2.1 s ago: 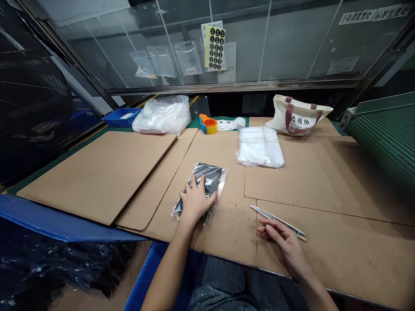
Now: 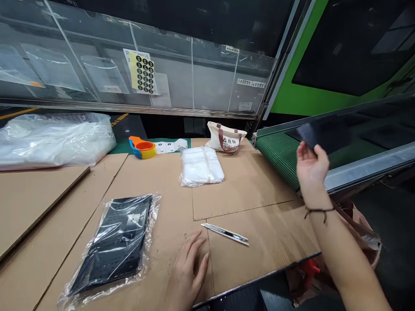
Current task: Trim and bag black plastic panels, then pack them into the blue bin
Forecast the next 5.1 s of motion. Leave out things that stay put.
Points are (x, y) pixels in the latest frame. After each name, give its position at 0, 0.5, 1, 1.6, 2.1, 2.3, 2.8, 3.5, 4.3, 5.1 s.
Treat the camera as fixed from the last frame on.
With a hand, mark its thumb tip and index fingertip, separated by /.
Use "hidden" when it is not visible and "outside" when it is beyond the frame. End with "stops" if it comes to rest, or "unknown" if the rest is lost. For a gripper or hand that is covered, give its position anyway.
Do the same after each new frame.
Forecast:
black perforated plastic panel: (324, 136) (220, 218) (223, 254) (222, 254) (221, 250) (221, 247) (224, 241) (226, 237) (224, 239) (218, 239)
left hand: (203, 254)/(207, 240) (193, 242)/(196, 232) (180, 249)/(190, 253) (164, 240)/(189, 234) (163, 236)/(186, 231) (163, 232)/(187, 226) (172, 218)/(191, 215) (177, 212)/(197, 211) (170, 218)/(186, 214) (178, 224)/(182, 223)
right hand: (314, 145)/(314, 144) (212, 280)/(210, 251) (265, 221)/(256, 223) (263, 219)/(252, 220) (264, 216)/(252, 215) (265, 216)/(252, 214) (266, 214)/(256, 209) (265, 211)/(255, 207) (269, 219)/(254, 219) (257, 221)/(245, 223)

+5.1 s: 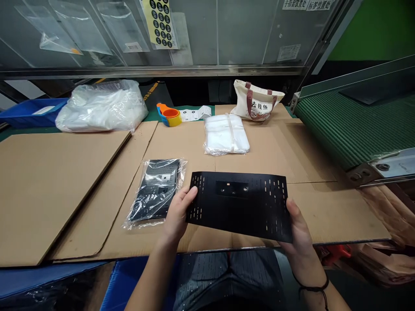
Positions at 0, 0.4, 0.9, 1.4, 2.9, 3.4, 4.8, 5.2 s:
black perforated plastic panel: (238, 205) (242, 202) (243, 204) (241, 202) (236, 195) (240, 194) (276, 157) (277, 157)
left hand: (199, 185)/(204, 185) (218, 208)/(223, 186) (220, 208)/(222, 191) (193, 198)/(199, 192) (201, 205)/(179, 188) (205, 211)/(180, 191) (207, 164)/(213, 157) (216, 151)/(220, 151)
right hand: (287, 196)/(271, 195) (279, 195)/(269, 192) (279, 196)/(270, 195) (279, 195)/(268, 193) (264, 210)/(304, 188) (265, 205)/(290, 178) (285, 171)/(285, 169) (286, 170)/(286, 167)

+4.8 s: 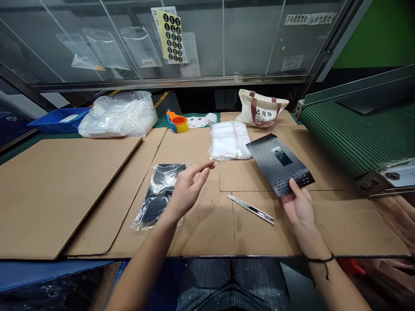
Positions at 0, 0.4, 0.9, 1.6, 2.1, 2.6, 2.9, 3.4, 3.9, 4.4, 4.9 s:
black perforated plastic panel: (279, 163) (281, 163) (279, 163) (274, 163) (273, 163) (274, 164) (274, 164) (253, 166) (258, 161) (258, 172) (253, 187)
clear plastic bag: hidden hidden hidden hidden hidden hidden hidden (226, 150) (229, 140) (228, 148) (231, 161)
left hand: (211, 169)/(217, 162) (221, 157)/(225, 156) (225, 152)/(222, 152) (227, 150)/(223, 150) (230, 148)/(226, 148) (226, 138)/(225, 140) (224, 138)/(224, 139) (232, 144)/(230, 144) (226, 130)/(223, 129) (221, 142)/(218, 151) (230, 157)/(229, 158)
right hand: (289, 178)/(289, 175) (290, 177)/(291, 173) (289, 177)/(290, 172) (285, 178)/(284, 172) (284, 178)/(283, 172) (279, 179)/(279, 174) (280, 179)/(278, 175) (259, 184)/(258, 183) (265, 181)/(262, 178) (276, 187)/(270, 183) (269, 202)/(265, 197)

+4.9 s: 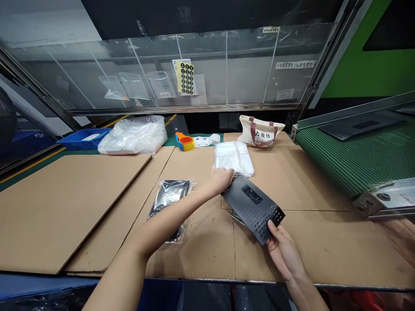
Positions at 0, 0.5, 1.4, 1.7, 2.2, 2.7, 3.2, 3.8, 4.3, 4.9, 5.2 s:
black perforated plastic panel: (253, 205) (245, 216) (227, 203) (233, 194) (196, 208) (198, 207) (184, 203) stops
black perforated plastic panel: (358, 125) (358, 125) (358, 125) (358, 125) (358, 125) (358, 125) (358, 125) (358, 125) (346, 127) (281, 138) (201, 235)
clear plastic bag: (232, 179) (222, 180) (229, 202) (235, 195) (200, 209) (201, 208) (187, 204) stops
left hand: (232, 174)/(231, 175) (239, 183)/(244, 174) (266, 224)/(273, 206) (232, 235)/(236, 210) (192, 240)/(190, 219) (201, 236)/(202, 222) (182, 227)/(187, 217) (172, 230)/(178, 227) (194, 254)/(205, 247) (202, 255)/(205, 240) (200, 225)/(198, 216)
right hand: (268, 220)/(265, 215) (261, 224)/(259, 220) unknown

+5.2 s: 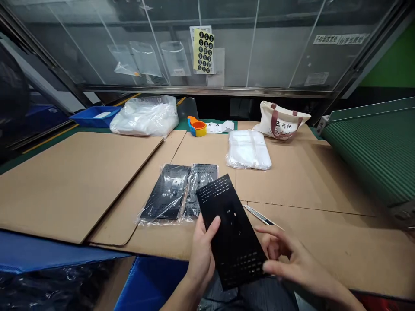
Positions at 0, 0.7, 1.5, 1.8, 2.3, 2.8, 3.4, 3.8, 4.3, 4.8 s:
black perforated plastic panel: (231, 230) (226, 249) (231, 248) (231, 247) (230, 244) (229, 246) (231, 244) (243, 248) (243, 213) (272, 220)
silver utility knife: (261, 217) (269, 210) (252, 212) (252, 211) (251, 208) (252, 205) (250, 251) (270, 213) hidden hidden
left hand: (220, 215)/(215, 205) (224, 225)/(234, 233) (227, 229)/(236, 237) (227, 227)/(236, 236) (227, 227)/(235, 236) (226, 227)/(235, 236) (228, 225)/(236, 235) (230, 222)/(228, 213) (237, 222)/(228, 204) (216, 213)/(226, 208)
right hand: (265, 256)/(257, 232) (272, 216)/(266, 218) (264, 221)/(253, 207) (264, 222)/(253, 208) (263, 219)/(255, 206) (261, 213)/(254, 204) (262, 247)/(246, 240) (271, 217)/(266, 211) (286, 210)/(268, 214) (309, 214)/(294, 210)

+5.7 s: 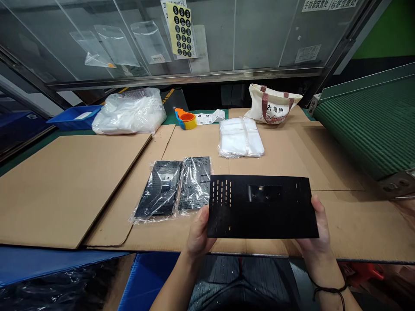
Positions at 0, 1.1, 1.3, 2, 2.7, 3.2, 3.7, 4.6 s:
black perforated plastic panel: (262, 206) (268, 200) (265, 201) (246, 215) (247, 201) (247, 205) (291, 152) (287, 156)
left hand: (207, 206)/(221, 208) (215, 191)/(227, 194) (213, 189)/(220, 190) (197, 195)/(207, 178) (215, 209)/(194, 184) (210, 213)/(197, 180) (228, 145)/(232, 144) (230, 150)/(233, 150)
right hand: (312, 193)/(288, 193) (319, 191)/(300, 184) (325, 195)/(301, 191) (284, 228)/(279, 217) (274, 213)/(313, 188) (275, 211)/(271, 198) (298, 173)/(296, 180) (295, 176)/(289, 176)

